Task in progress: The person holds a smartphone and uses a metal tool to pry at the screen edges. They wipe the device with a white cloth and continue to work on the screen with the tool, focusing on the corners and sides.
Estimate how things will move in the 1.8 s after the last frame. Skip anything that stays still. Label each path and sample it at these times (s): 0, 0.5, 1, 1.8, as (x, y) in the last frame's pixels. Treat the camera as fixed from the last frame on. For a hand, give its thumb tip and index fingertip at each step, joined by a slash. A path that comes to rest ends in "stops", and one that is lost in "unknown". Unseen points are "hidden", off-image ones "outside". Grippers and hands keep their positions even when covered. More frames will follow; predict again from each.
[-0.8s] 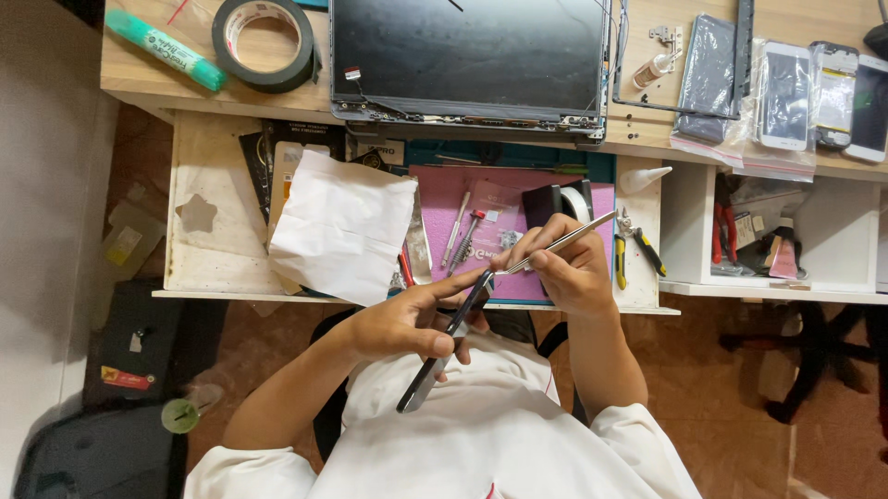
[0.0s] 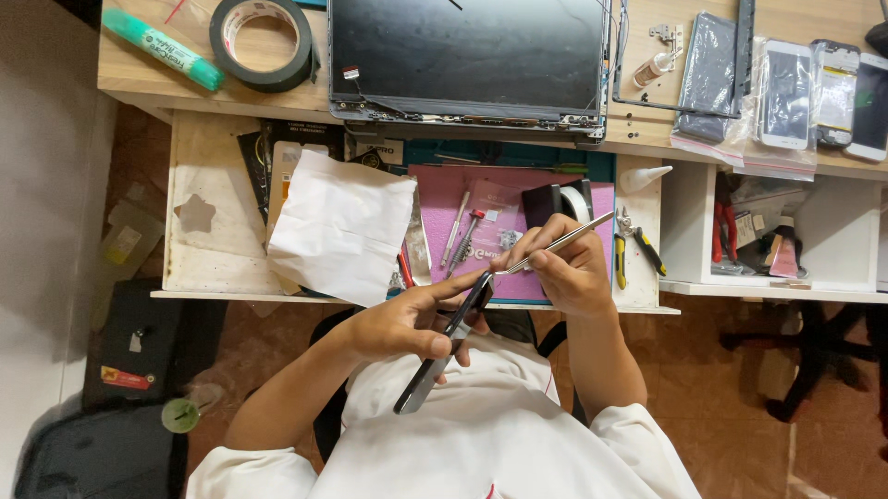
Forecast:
black smartphone: (445, 341) (459, 336) (466, 317) (490, 308)
thin metal pry tool: (558, 243) (572, 251) (577, 322) (631, 323)
left hand: (448, 353)/(489, 276) (469, 352)/(487, 262) (458, 326)/(477, 235) (457, 323)/(485, 231)
right hand: (533, 256)/(535, 254) (533, 262)/(539, 260) (532, 309)/(541, 301) (608, 316)/(613, 305)

